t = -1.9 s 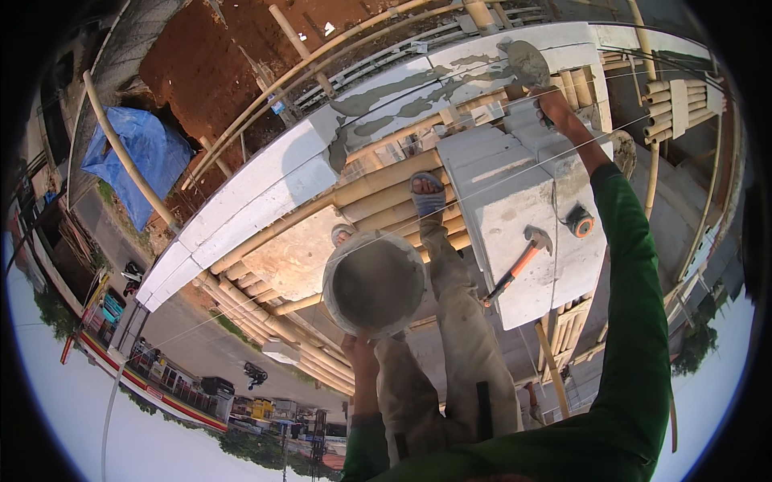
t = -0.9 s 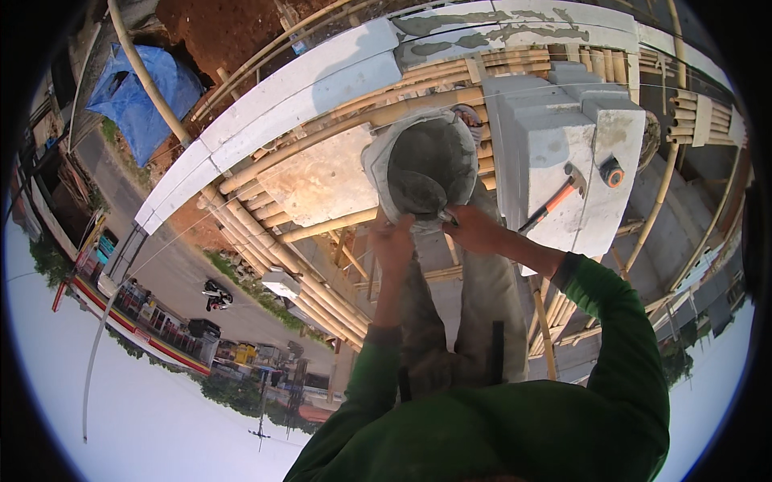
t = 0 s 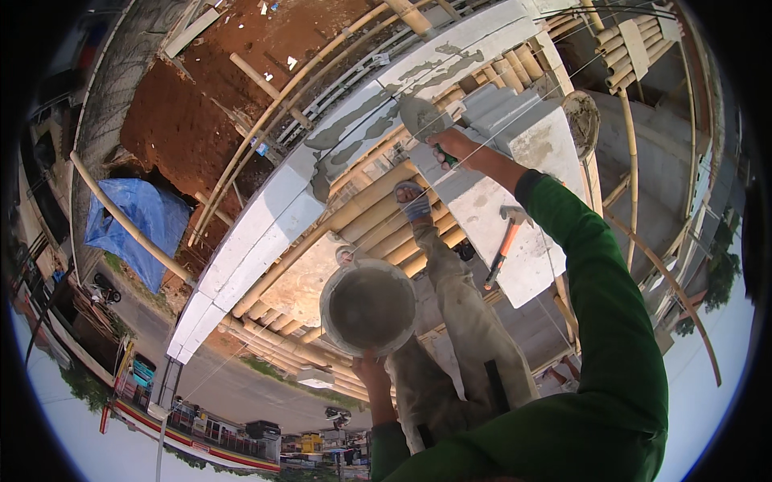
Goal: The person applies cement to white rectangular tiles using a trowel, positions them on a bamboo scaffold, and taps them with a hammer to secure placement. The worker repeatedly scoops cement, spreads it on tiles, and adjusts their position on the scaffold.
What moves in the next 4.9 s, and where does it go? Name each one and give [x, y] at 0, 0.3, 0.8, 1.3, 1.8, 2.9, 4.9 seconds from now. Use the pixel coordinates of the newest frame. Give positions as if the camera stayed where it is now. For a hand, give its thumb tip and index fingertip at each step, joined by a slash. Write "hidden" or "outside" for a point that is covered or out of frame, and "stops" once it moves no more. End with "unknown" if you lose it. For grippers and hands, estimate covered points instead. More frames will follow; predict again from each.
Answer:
grey mortar bucket: [368, 308] [374, 305] [378, 299] [374, 304] [366, 308] [357, 296] [314, 308]
green-handled trowel: [423, 120] [474, 56] [441, 70] [404, 93] [408, 156] [376, 299] [303, 309]
left hand: [370, 349]/[364, 338] [383, 351]/[379, 344] [389, 353]/[384, 343] [389, 354]/[383, 346] [372, 347]/[369, 339] [359, 335]/[353, 326] [341, 320]/[341, 314]
right hand: [426, 139]/[429, 147] [455, 78]/[453, 83] [424, 102]/[435, 100] [398, 130]/[412, 125] [402, 186]/[400, 191] [405, 330]/[409, 323] [370, 331]/[373, 325]

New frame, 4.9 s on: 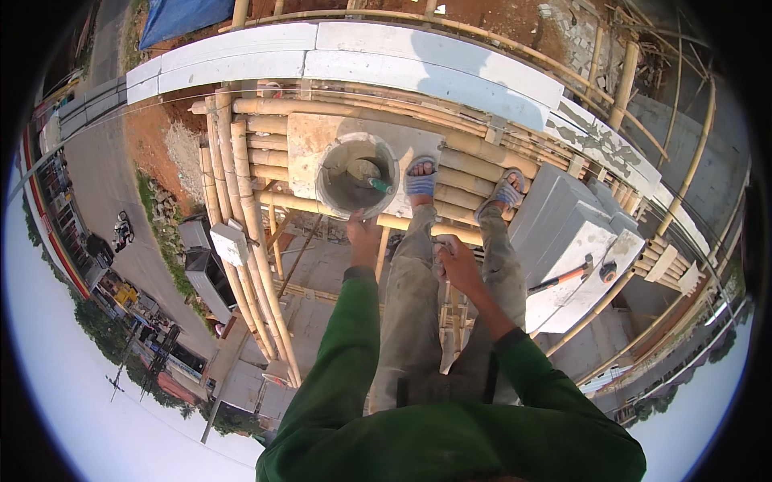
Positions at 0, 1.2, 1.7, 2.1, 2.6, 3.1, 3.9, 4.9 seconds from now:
white rectangular concrete block: [564, 265] [564, 265] [536, 263] [528, 263] [582, 290] [576, 283] [700, 315] [599, 158]
left hand: [358, 212]/[360, 206] [548, 194]/[528, 186] [565, 195]/[557, 195] [565, 193]/[544, 191] [614, 233]/[601, 197] [586, 270]/[595, 273] [681, 306]/[708, 293] [570, 145]/[577, 133]
right hand: [439, 248]/[437, 245] [550, 304]/[555, 307] [502, 331]/[484, 330] [495, 322]/[479, 321] [540, 323]/[546, 330] [534, 313]/[557, 309] [681, 372]/[705, 350] [621, 185]/[623, 161]

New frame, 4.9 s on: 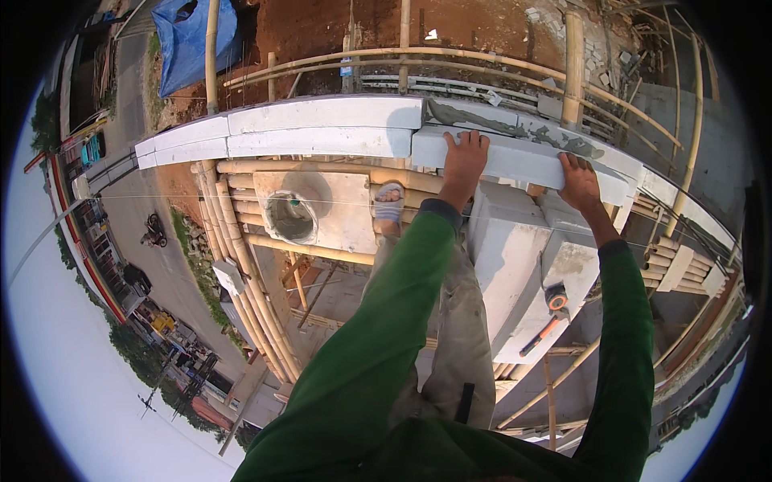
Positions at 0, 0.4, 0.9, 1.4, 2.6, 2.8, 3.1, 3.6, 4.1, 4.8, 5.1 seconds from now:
white rectangular concrete block: [521, 161] [514, 161] [518, 157] [583, 198] [514, 149] [515, 149] [512, 146] [510, 148] [508, 148] [470, 131] [469, 130]
left hand: [474, 157]/[479, 141] [463, 157]/[475, 135] [453, 164]/[465, 125] [531, 179]/[528, 154] [407, 151]/[414, 115] [406, 150]/[414, 114] [402, 148]/[409, 113] [402, 149]/[412, 113] [402, 149]/[409, 113] [398, 150]/[407, 112] [406, 151]/[421, 115]
right hand: [565, 188]/[561, 157] [555, 188]/[553, 154] [537, 178]/[544, 141] [526, 324]/[537, 325] [586, 212]/[594, 209] [583, 212]/[591, 209] [579, 210]/[588, 208] [576, 207]/[585, 205] [572, 204]/[582, 202] [414, 181]/[420, 177] [368, 166]/[396, 154]

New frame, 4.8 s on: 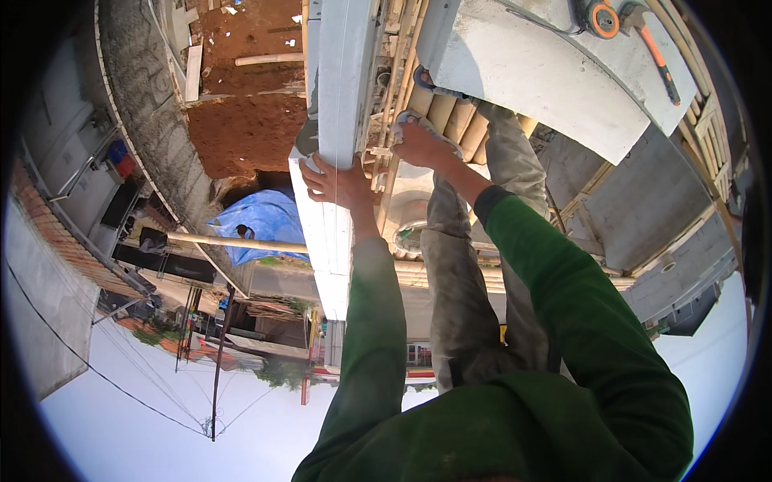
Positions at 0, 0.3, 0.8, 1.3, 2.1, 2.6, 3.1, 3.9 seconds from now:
white rectangular concrete block: [344, 66] [343, 67] [341, 67] [349, 50] [343, 17] [346, 13] [339, 14] [350, 14]
left hand: [356, 158]/[312, 154] [358, 150]/[313, 142] [359, 148]/[315, 143] [363, 148]/[315, 140] [198, 274]/[228, 237] [298, 15]/[323, 20] [311, 30]/[325, 33] [337, 46]/[324, 41]
right hand: [392, 147]/[394, 132] [370, 187]/[368, 148] [366, 187]/[356, 145] [376, 172]/[373, 141] [651, 80]/[664, 65] [373, 22]/[367, 21] [366, 19]/[367, 15] [416, 51]/[409, 49]

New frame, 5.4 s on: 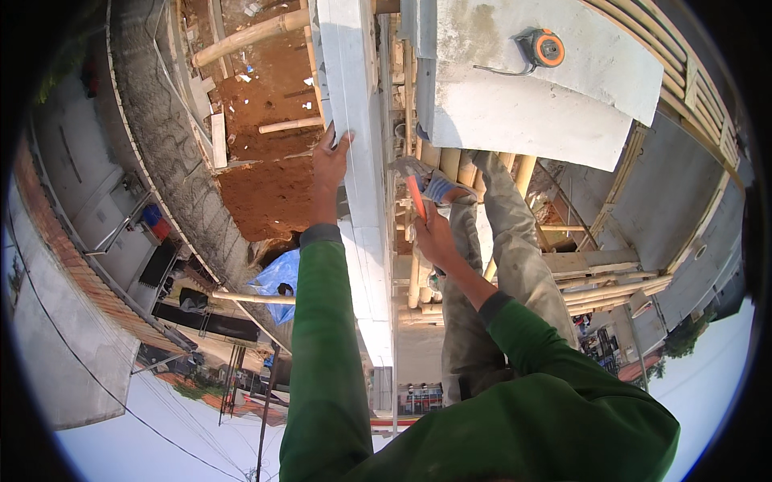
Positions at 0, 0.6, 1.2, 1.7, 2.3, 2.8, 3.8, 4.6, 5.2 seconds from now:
orange-handled claw hammer: [416, 196] [399, 116] [394, 100] [394, 92] [371, 123] [373, 114] [391, 195] [425, 131] [609, 67]
white rectangular concrete block: [355, 102] [356, 110] [354, 106] [353, 102] [358, 93] [358, 116] [366, 120] [359, 86] [350, 96]
left hand: [351, 132]/[342, 120] [351, 133]/[342, 122] [351, 134]/[341, 122] [355, 133]/[340, 120] [356, 134]/[342, 120] [359, 134]/[339, 125] [370, 212]/[357, 197] [369, 214]/[353, 198] [430, 256]/[406, 227]
right hand: [416, 215]/[420, 217] [391, 132]/[392, 141] [388, 118]/[394, 122] [389, 112]/[394, 117] [387, 145]/[399, 139] [390, 140]/[402, 134] [411, 207]/[416, 195] [441, 156]/[450, 143] [616, 97]/[624, 95]

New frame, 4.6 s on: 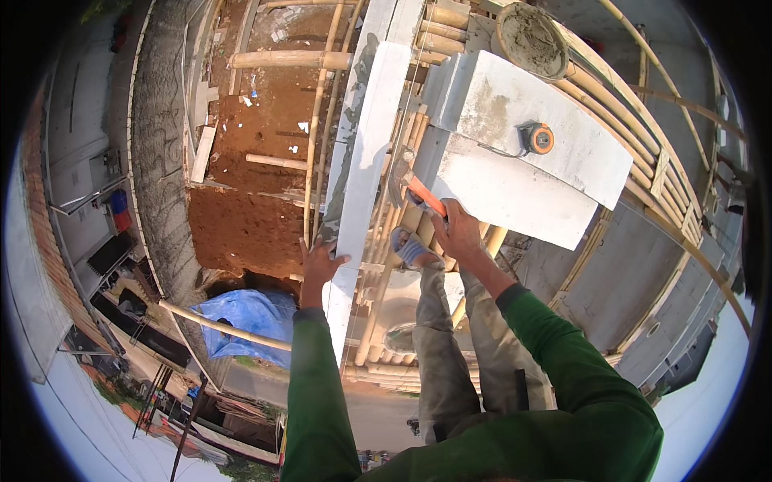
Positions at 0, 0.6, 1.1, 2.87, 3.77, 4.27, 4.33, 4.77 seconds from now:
orange-handled claw hammer: [422, 192] [585, 159] [514, 222] [527, 196] [527, 196] [527, 196] [527, 196] hidden
stained white rectangular concrete block: [545, 130] [545, 130] [545, 130] [562, 149] [564, 125] [548, 141] [554, 170] [506, 270]
left hand: [349, 259]/[336, 241] [432, 283]/[422, 252] [471, 113]/[438, 92] [466, 87]/[430, 101] [511, 154]/[486, 128] [456, 326]/[445, 310] [454, 323]/[443, 310] [469, 316]/[457, 304]
right hand: [433, 215]/[442, 206] [587, 184]/[594, 183] [530, 225]/[532, 215] [633, 186]/[625, 205] [583, 148]/[590, 104] [618, 200]/[621, 150] [632, 225]/[634, 169] [704, 275]/[686, 181]

